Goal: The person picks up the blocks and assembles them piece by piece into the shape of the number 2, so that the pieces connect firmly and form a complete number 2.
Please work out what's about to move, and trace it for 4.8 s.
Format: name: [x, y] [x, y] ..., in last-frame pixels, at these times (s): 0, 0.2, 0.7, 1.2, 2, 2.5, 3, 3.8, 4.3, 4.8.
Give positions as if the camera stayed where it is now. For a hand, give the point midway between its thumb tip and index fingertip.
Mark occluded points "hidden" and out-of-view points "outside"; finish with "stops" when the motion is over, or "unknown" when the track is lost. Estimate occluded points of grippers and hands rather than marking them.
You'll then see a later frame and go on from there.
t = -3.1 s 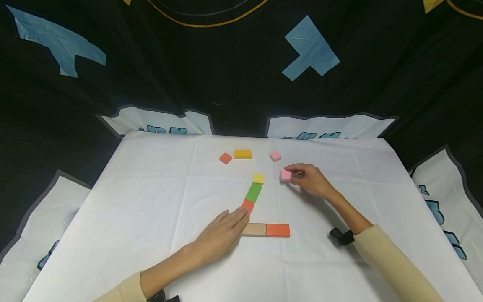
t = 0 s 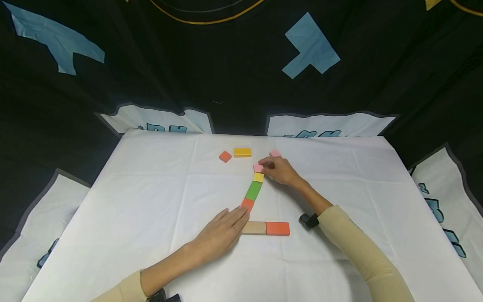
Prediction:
small pink block: [275, 154] [275, 154] [275, 154] [276, 154] [274, 156] [272, 156] [267, 155] [259, 158] stops
right hand: [254, 167] [255, 165] [267, 154] [272, 152] [269, 155] [268, 155] [262, 155] [254, 157] stops

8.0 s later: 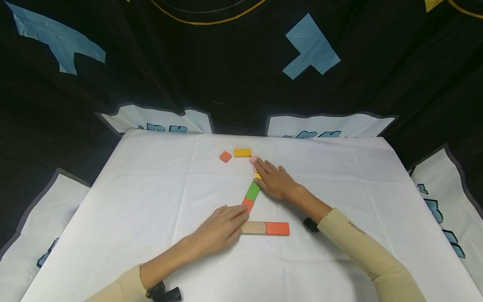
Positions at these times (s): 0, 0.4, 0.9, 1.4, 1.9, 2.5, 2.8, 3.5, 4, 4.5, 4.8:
left hand: [240, 220] [236, 190] [229, 152] [232, 152] [234, 151] [233, 154] [233, 155] [231, 155] [223, 156] stops

